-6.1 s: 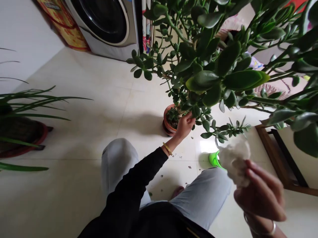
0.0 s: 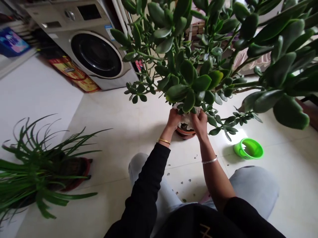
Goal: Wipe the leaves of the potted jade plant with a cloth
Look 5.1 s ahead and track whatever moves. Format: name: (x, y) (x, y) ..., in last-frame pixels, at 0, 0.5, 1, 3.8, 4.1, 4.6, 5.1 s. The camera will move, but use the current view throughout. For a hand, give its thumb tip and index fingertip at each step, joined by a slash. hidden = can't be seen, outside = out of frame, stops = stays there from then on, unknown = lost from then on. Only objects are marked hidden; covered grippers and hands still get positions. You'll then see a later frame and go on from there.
white cloth: (186, 120) (187, 121) (185, 120) (188, 129) (188, 129) (187, 130) (192, 128)

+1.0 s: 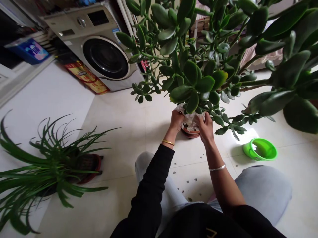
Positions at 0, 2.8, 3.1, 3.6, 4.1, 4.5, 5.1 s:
white cloth: (190, 119) (193, 128) (193, 129) (192, 129) (197, 127) (198, 132) (195, 120)

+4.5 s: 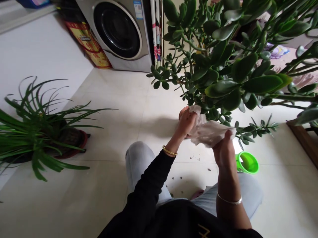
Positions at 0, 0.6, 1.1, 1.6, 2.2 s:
white cloth: (210, 132) (208, 119) (210, 120) (209, 121) (209, 123)
left hand: (196, 111)/(199, 113) (207, 113)/(205, 111) (204, 110)/(206, 111) (208, 110)/(207, 111) (205, 112)/(204, 113)
right hand: (230, 129)/(210, 123) (213, 108)/(215, 115) (214, 114)/(212, 110) (214, 110)/(214, 113) (216, 116)/(216, 118)

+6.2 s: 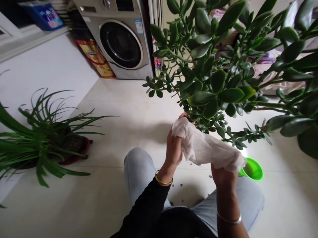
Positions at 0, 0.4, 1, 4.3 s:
white cloth: (208, 147) (214, 138) (207, 125) (206, 123)
left hand: (185, 129)/(183, 121) (188, 124)/(187, 118) (197, 117)/(195, 110) (201, 109)/(202, 105)

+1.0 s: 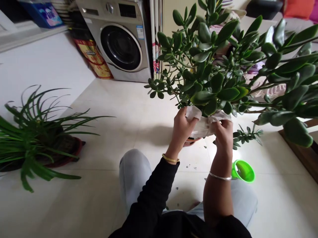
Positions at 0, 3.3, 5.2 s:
white cloth: (205, 125) (204, 123) (186, 152)
left hand: (196, 117)/(194, 111) (200, 110)/(200, 106) (171, 133)/(172, 128)

